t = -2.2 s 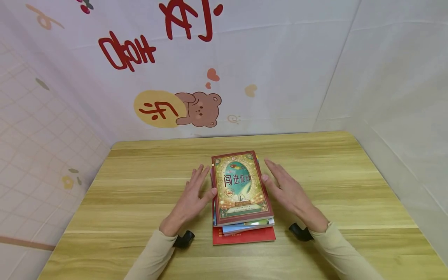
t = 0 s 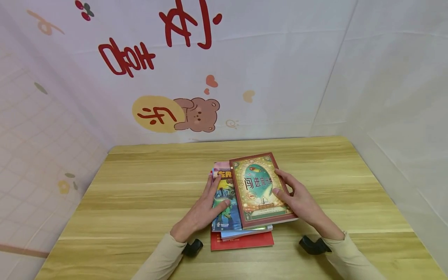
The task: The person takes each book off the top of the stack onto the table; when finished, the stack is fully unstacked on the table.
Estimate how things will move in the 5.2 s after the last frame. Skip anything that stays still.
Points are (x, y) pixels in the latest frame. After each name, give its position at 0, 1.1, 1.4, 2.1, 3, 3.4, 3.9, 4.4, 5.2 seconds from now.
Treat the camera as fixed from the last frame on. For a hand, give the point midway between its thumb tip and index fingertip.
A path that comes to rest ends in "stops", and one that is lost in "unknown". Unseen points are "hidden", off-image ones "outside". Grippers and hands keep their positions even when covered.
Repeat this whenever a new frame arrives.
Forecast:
red-brown book with gold and teal cover: (260, 187) (273, 172) (276, 167) (281, 159) (278, 158) (276, 160) (274, 161) (275, 158) (275, 158)
colorful dragon comic book: (228, 201) (228, 201) (228, 201) (228, 201) (228, 201) (228, 201) (228, 201) (236, 194) (253, 200)
right hand: (274, 180) (293, 164) (297, 160) (302, 152) (295, 151) (294, 156) (288, 156) (272, 172) (262, 187)

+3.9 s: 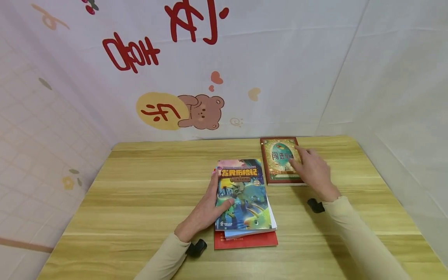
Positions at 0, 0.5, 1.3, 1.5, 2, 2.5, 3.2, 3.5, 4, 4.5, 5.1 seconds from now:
colorful dragon comic book: (242, 194) (244, 193) (260, 198) (269, 195) (284, 191) (297, 180) (323, 164) (329, 163) (335, 158) (342, 155) (335, 155)
left hand: (224, 185) (221, 189) (230, 199) stops
right hand: (294, 154) (277, 171) (267, 186) (277, 182) (295, 173) (310, 165) (341, 153) (346, 150) (353, 147) (359, 144) (349, 142)

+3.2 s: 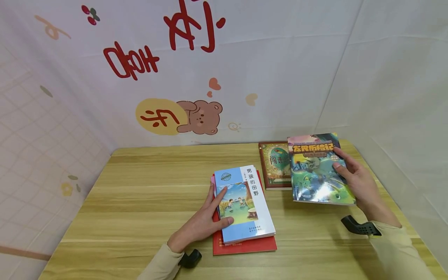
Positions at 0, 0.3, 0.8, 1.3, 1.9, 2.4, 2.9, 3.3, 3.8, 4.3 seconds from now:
colorful dragon comic book: (319, 167) (325, 166) (331, 161) (338, 158) (332, 158) (325, 159) stops
blue and white book: (242, 202) (242, 202) (242, 202) (242, 202) (242, 202) (242, 202) (242, 202) (242, 202) (242, 202) (253, 206)
right hand: (337, 156) (342, 153) (348, 150) (355, 147) (345, 146) (337, 147) (342, 152) (334, 152) (307, 168) (278, 187)

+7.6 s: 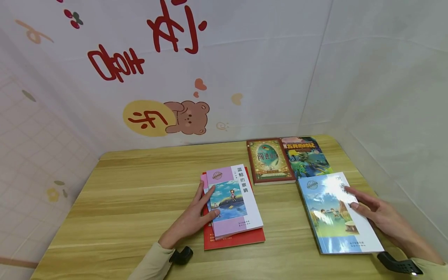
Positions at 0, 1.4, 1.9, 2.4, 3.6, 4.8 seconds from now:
pink book with whale and sea picture: (232, 200) (232, 200) (232, 200) (236, 200) (237, 200) (243, 195)
right hand: (351, 197) (350, 199) (321, 189) (282, 187) (245, 186) (253, 180)

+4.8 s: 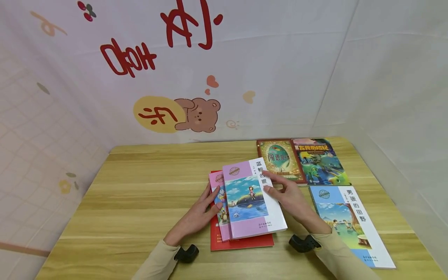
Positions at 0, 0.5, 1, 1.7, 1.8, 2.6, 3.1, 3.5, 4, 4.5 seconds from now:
pink book with whale and sea picture: (252, 197) (261, 196) (271, 198) (288, 203) (290, 205) (303, 212) (301, 218) (298, 220) (297, 222) (296, 229)
pink book with balloons and city picture: (221, 201) (221, 201) (221, 201) (221, 201) (221, 201) (221, 201) (221, 201) (221, 201) (221, 201) (239, 204)
right hand: (263, 181) (273, 180) (284, 183) (303, 185) (306, 187) (317, 195) (315, 201) (310, 204) (308, 210) (312, 209)

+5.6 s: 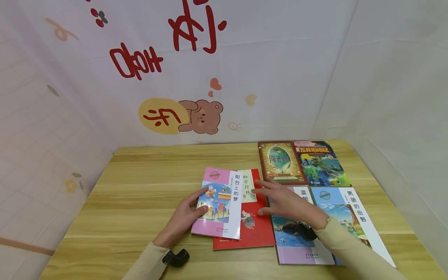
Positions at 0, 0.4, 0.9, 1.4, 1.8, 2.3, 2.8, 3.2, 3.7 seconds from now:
pink book with balloons and city picture: (218, 202) (206, 194) (182, 182) (158, 173) (143, 171) (133, 169) (133, 174) stops
left hand: (208, 198) (189, 191) (163, 180) (137, 172) (123, 170) (114, 167) (116, 171) (117, 174) (134, 171)

